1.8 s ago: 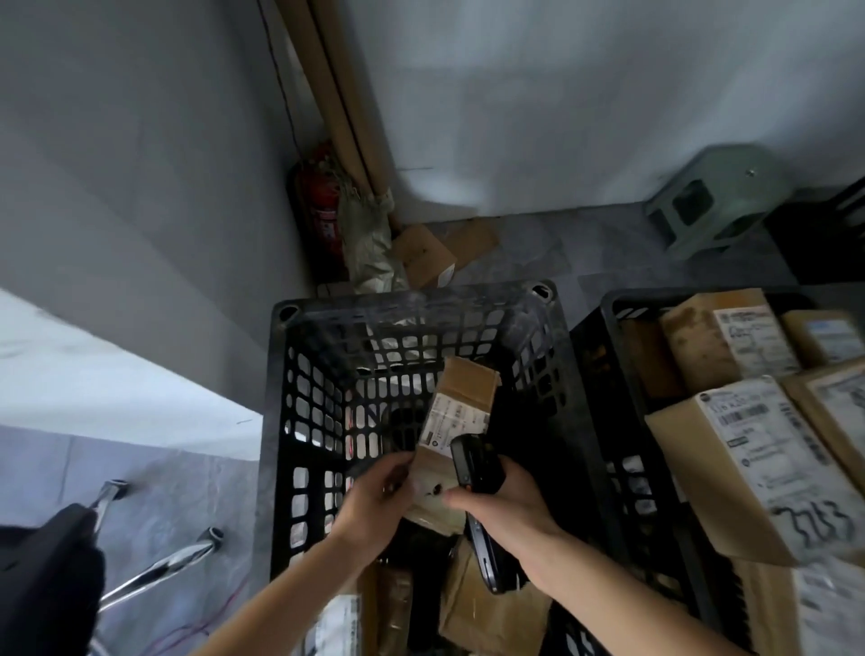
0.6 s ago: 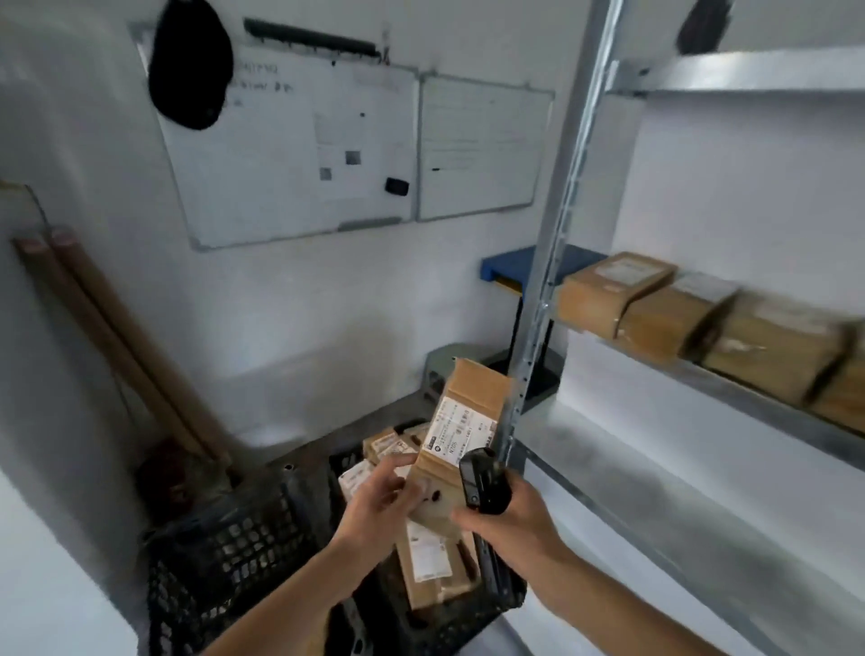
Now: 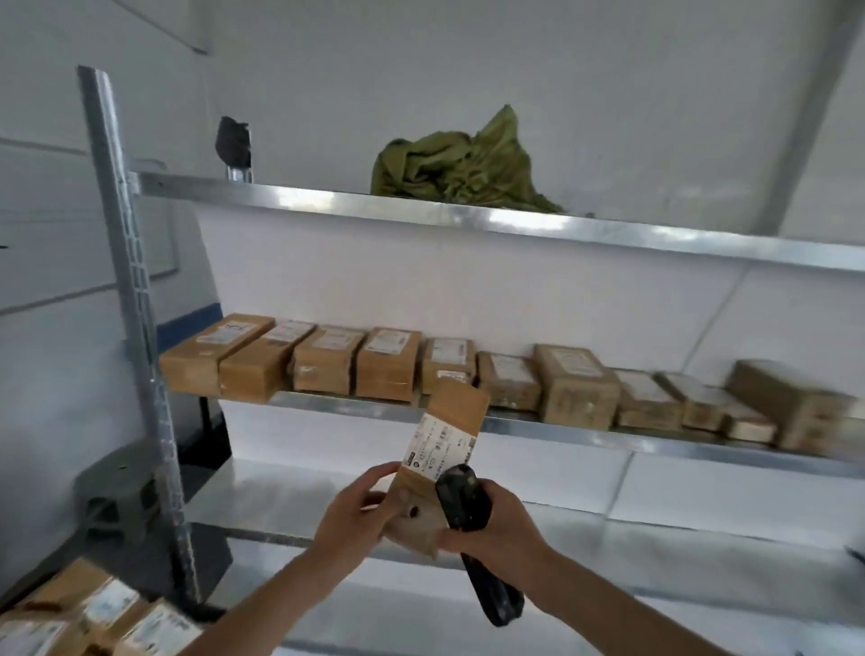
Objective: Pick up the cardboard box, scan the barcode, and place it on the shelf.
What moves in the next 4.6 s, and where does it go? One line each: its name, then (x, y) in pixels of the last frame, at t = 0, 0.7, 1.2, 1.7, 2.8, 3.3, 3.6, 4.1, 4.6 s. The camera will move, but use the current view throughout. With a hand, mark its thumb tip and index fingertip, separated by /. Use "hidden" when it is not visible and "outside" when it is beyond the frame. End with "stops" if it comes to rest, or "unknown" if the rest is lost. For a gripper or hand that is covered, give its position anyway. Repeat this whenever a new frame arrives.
black handheld barcode scanner: (478, 544) outside outside outside outside outside outside outside outside
long narrow cardboard box: (438, 463) (844, 500) outside outside outside outside outside outside outside
left hand: (409, 485)/(413, 468) (761, 505)/(759, 483) outside outside outside outside outside outside outside
right hand: (433, 551)/(449, 501) outside outside outside outside outside outside outside outside

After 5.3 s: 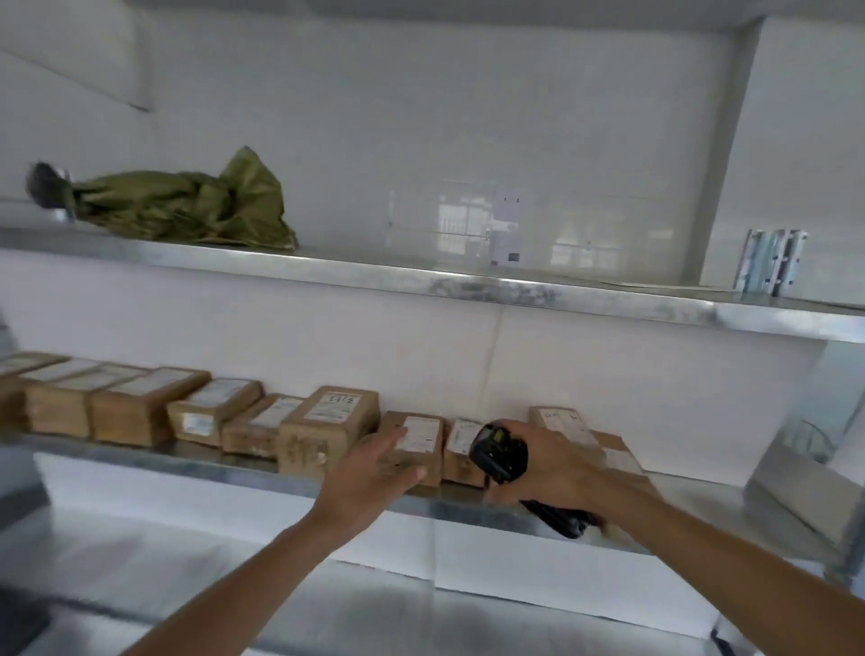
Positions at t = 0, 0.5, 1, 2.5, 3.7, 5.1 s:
black handheld barcode scanner: (524, 479) outside outside outside outside outside
left hand: (426, 467)/(420, 429) outside outside outside outside outside
right hand: (486, 501)/(483, 432) outside outside outside outside outside

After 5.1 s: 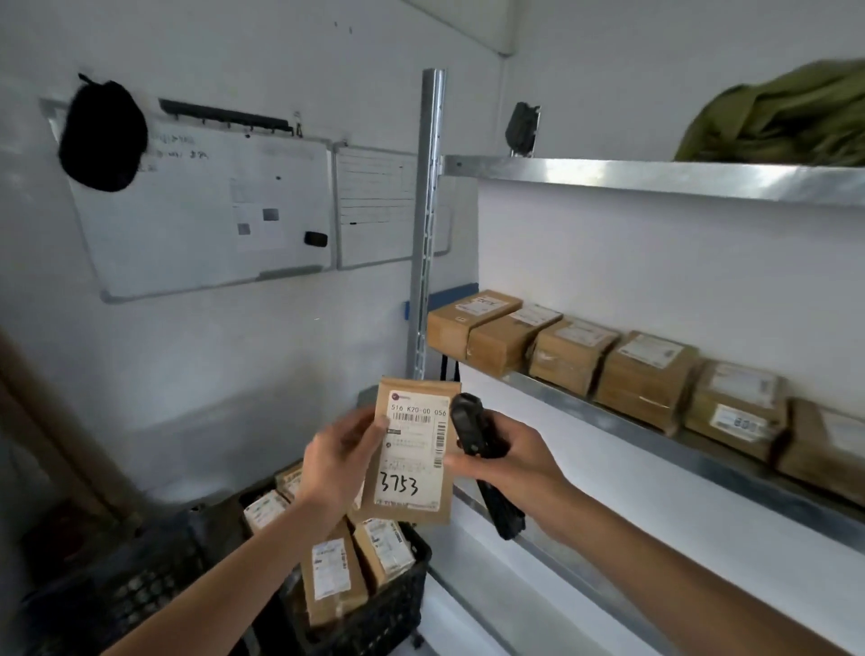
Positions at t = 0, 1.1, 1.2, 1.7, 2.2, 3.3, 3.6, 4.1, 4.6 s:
left hand: (383, 420)/(389, 405) outside unknown

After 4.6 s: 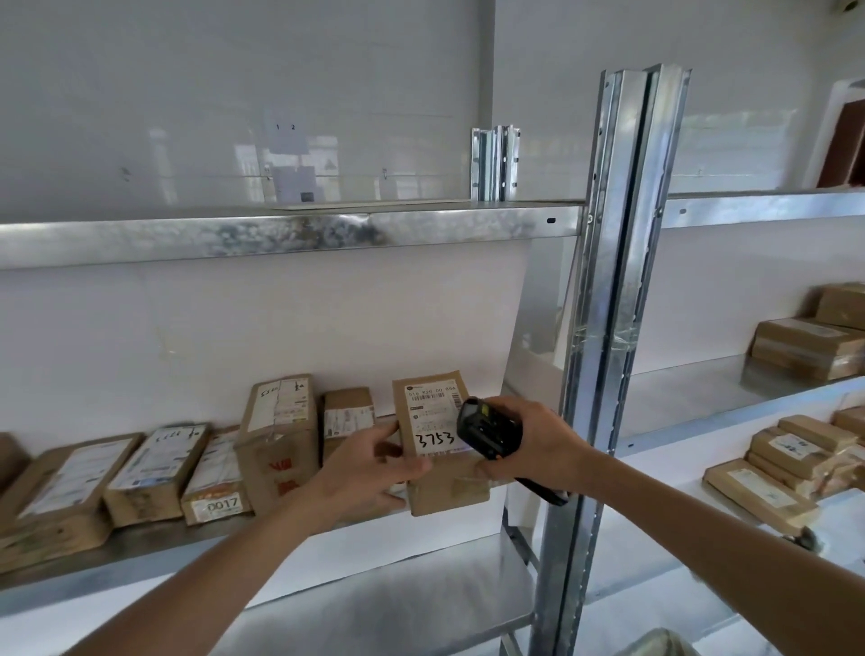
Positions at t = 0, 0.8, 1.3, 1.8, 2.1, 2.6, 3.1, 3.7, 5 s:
black handheld barcode scanner: (507, 446) (483, 436) (473, 426) (490, 425) (429, 426) outside hidden hidden hidden
cardboard box marked 3753: (439, 441) (431, 440) (426, 429) (427, 430) (401, 455) hidden hidden hidden hidden
left hand: (436, 467)/(427, 427) (422, 460)/(418, 433) (412, 442)/(406, 430) (407, 437)/(397, 414) (294, 448)/(277, 412) unknown
right hand: (478, 474)/(472, 415) (458, 454)/(452, 414) (449, 441)/(447, 401) (461, 442)/(468, 387) (384, 452)/(400, 378) unknown

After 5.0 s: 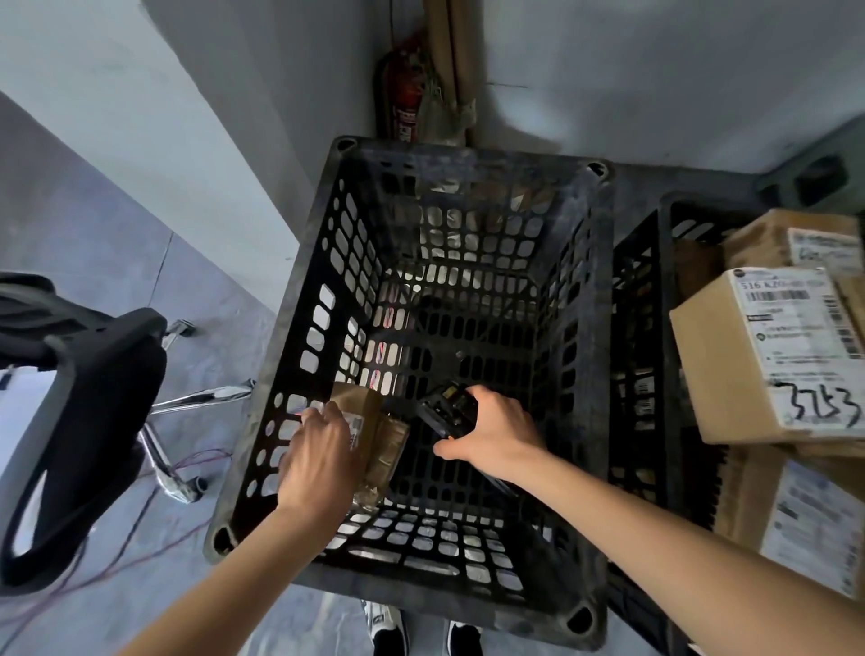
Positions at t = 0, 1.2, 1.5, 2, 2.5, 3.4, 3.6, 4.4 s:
black handheld barcode scanner: (459, 427) (447, 414) (446, 417) (474, 414) (483, 406) (493, 408) (494, 407) (498, 401)
small box with yellow tape: (349, 426) (376, 402) (390, 387) (416, 377) (420, 385) (427, 380) (426, 378) (437, 350)
left hand: (353, 454)/(327, 407) (389, 419)/(354, 368) (400, 407)/(369, 352) (397, 383)/(399, 337) (424, 403)/(392, 355) (406, 401)/(389, 348) (407, 403)/(386, 341) (416, 406)/(398, 341)
right hand: (435, 448)/(462, 397) (408, 432)/(426, 381) (413, 421)/(424, 386) (434, 411)/(438, 380) (443, 410)/(455, 362) (470, 408)/(470, 374) (469, 409)/(473, 375) (457, 422)/(477, 361)

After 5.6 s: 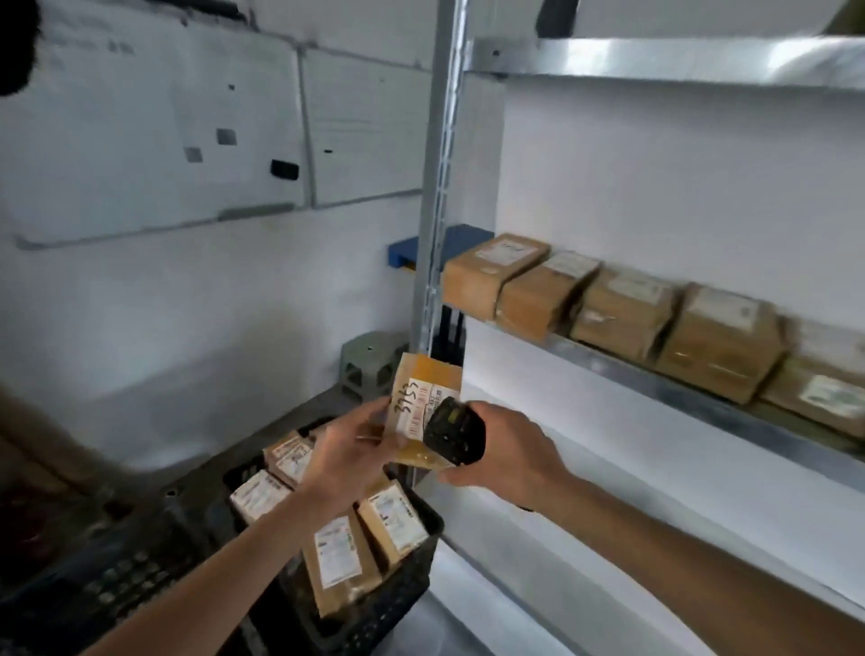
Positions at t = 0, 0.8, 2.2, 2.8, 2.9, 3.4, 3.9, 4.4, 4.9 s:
black handheld barcode scanner: (466, 441) outside hidden hidden hidden hidden hidden hidden hidden
small box with yellow tape: (423, 410) outside outside hidden hidden hidden hidden hidden hidden
left hand: (405, 442)/(399, 399) outside outside unknown
right hand: (431, 478)/(453, 418) outside unknown

